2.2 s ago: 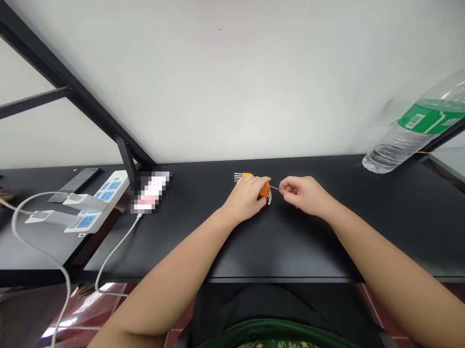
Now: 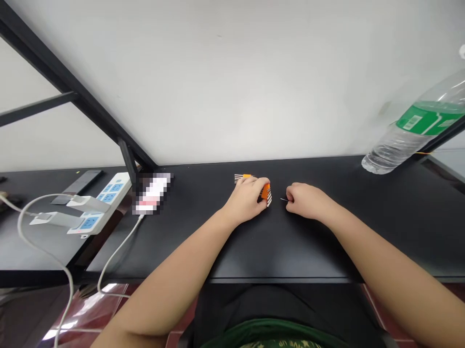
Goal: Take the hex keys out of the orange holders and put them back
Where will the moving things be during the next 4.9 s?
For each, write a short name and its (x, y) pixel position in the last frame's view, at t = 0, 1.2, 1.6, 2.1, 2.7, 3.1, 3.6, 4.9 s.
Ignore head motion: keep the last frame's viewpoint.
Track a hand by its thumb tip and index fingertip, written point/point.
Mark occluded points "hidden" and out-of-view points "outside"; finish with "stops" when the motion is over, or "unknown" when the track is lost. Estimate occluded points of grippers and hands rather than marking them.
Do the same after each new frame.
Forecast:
orange hex key holder: (265, 191) (268, 193) (268, 194) (270, 195) (270, 195) (271, 197) stops
smallest silver hex key: (284, 199) (279, 192) (279, 192) (280, 193) (280, 193) (280, 193) (274, 191) hidden
left hand: (264, 199)/(271, 183) (264, 199)/(273, 186) (265, 200)/(274, 188) (266, 200)/(275, 187) (267, 200)/(275, 187) (267, 201)/(277, 189) (272, 202)/(276, 191) (270, 208)/(270, 198)
right hand: (293, 205)/(293, 205) (289, 199)/(286, 197) (290, 200)/(286, 197) (289, 200)/(285, 198) (290, 200)/(285, 197) (279, 192)/(283, 194) (273, 189)/(278, 193) (279, 205)/(280, 205)

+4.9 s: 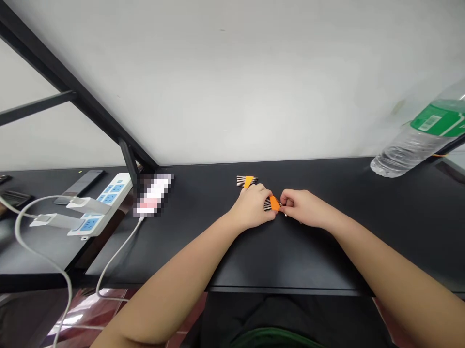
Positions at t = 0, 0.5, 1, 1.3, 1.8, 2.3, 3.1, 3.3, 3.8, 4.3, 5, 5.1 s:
orange hex key holder: (274, 203) (272, 202) (270, 201) (270, 202) (271, 201) (271, 202) (270, 201) (270, 202) (270, 202) (269, 202) (264, 199) (264, 199)
largest silver hex key: (281, 210) hidden hidden hidden (280, 205) hidden hidden hidden (279, 205) (276, 204) (284, 201) (284, 201)
medium silver hex key: hidden hidden hidden hidden hidden hidden hidden hidden hidden (278, 198) (288, 194) (288, 194)
left hand: (274, 211)/(274, 200) (274, 210)/(269, 203) (271, 208)/(266, 201) (272, 207)/(267, 201) (271, 208)/(266, 201) (271, 207)/(267, 201) (270, 209)/(266, 202) (270, 209)/(266, 202) (269, 208)/(265, 202) (269, 208)/(265, 202) (263, 206)/(260, 200) (263, 206)/(260, 200)
right hand: (283, 208)/(284, 208) (283, 202)/(281, 204) (279, 204)/(277, 204) (278, 203)/(276, 204) (287, 198)/(284, 202) (280, 201)/(275, 201) (281, 204)/(276, 203) (283, 204)/(278, 203) (284, 202)/(281, 201) (286, 204)/(285, 202) (296, 197)/(293, 192) (296, 199)/(292, 194)

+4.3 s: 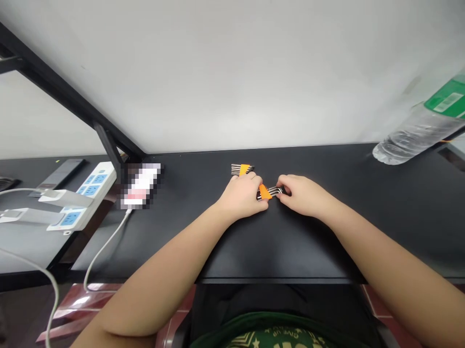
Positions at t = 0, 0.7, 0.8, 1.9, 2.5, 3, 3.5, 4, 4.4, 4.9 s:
smallest silver hex key: hidden hidden hidden hidden hidden hidden (278, 178) (287, 178) (287, 178) (288, 184)
thin silver hex key: hidden hidden hidden hidden hidden hidden (279, 181) (287, 182) (287, 182) (288, 186)
medium silver hex key: (274, 190) (283, 187) (283, 187) hidden hidden hidden (284, 191) stops
medium silver hex key: (274, 189) (284, 184) (285, 185) hidden hidden hidden hidden (287, 190) stops
small silver hex key: hidden hidden hidden hidden hidden hidden (280, 185) (291, 183) (289, 183) hidden
left hand: (264, 200)/(260, 192) (258, 197)/(255, 190) (259, 197)/(255, 190) (267, 192)/(265, 185) (268, 193)/(265, 187) (265, 192)/(260, 186) (261, 194)/(255, 189) (257, 194)/(252, 189) stops
right hand: (282, 194)/(281, 193) (294, 187)/(290, 182) (293, 189)/(289, 184) (269, 184)/(267, 188) (276, 182)/(269, 186) (280, 177)/(273, 180) (287, 174)/(284, 178) (301, 178)/(294, 183) (301, 177)/(293, 180) (301, 183)/(295, 187)

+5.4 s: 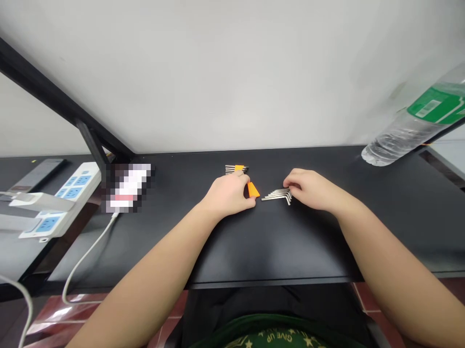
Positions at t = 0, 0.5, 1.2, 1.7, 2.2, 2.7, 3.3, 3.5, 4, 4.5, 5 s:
orange hex key holder: (253, 190) (253, 194) (253, 182) (255, 182) (263, 186) (262, 187) (253, 181) (252, 183) (255, 185) (261, 190) (261, 189)
largest silver hex key: (275, 198) (275, 198) (272, 205) (271, 189) (273, 192) (268, 194) (260, 191) (260, 192) (264, 194) (271, 199) (269, 197)
left hand: (252, 197)/(247, 190) (254, 201)/(252, 190) (254, 193)/(251, 175) (255, 194)/(254, 175) (263, 197)/(264, 180) (263, 196)/(265, 186) (253, 192)/(257, 175) (254, 192)/(258, 177) (257, 196)/(261, 182) (263, 198)/(266, 184) (263, 197)/(264, 184)
right hand: (293, 188)/(287, 192) (286, 199)/(285, 204) (284, 203)/(286, 209) (285, 196)/(283, 200) (280, 192)/(272, 194) (271, 192)/(265, 190) (289, 194)/(284, 198) (290, 198)/(290, 204) (288, 195)/(286, 198) (272, 193)/(276, 196) (266, 188)/(273, 194)

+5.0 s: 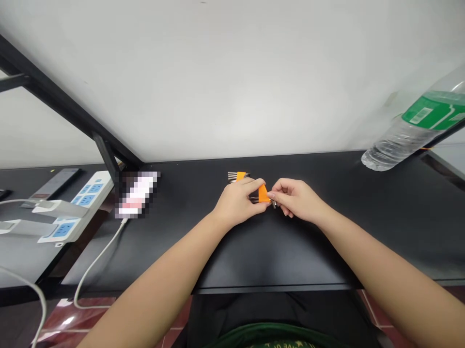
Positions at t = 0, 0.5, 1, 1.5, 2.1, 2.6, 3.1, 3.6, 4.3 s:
medium silver hex key: (276, 198) (276, 198) (279, 203) (274, 193) (272, 199) (269, 198) (268, 197) (266, 194) (270, 198)
right hand: (268, 194)/(275, 199) (286, 195)/(286, 199) (294, 204)/(294, 207) (290, 200)/(287, 203) (272, 200)/(276, 201) (287, 191)/(286, 195) (293, 194)/(291, 199) (288, 206)/(289, 207) (276, 189)/(278, 193)

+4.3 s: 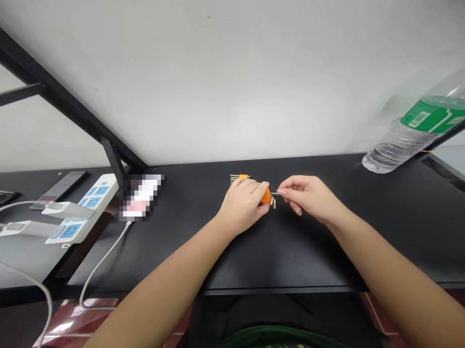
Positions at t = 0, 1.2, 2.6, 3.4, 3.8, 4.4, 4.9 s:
medium silver hex key: (276, 194) (266, 197) hidden hidden hidden hidden hidden
small silver hex key: hidden (282, 202) (274, 201) (269, 198) (268, 199) (268, 199) hidden
left hand: (266, 199)/(271, 187) (262, 203)/(267, 189) (268, 207)/(273, 196) (264, 202)/(272, 184) (264, 203)/(272, 185) (264, 202)/(273, 185) (263, 204)/(270, 190)
right hand: (277, 191)/(280, 195) (296, 203)/(295, 206) (267, 193)/(276, 197) (292, 191)/(288, 193) (294, 193)/(290, 197) (298, 202)/(297, 204) (286, 203)/(284, 204)

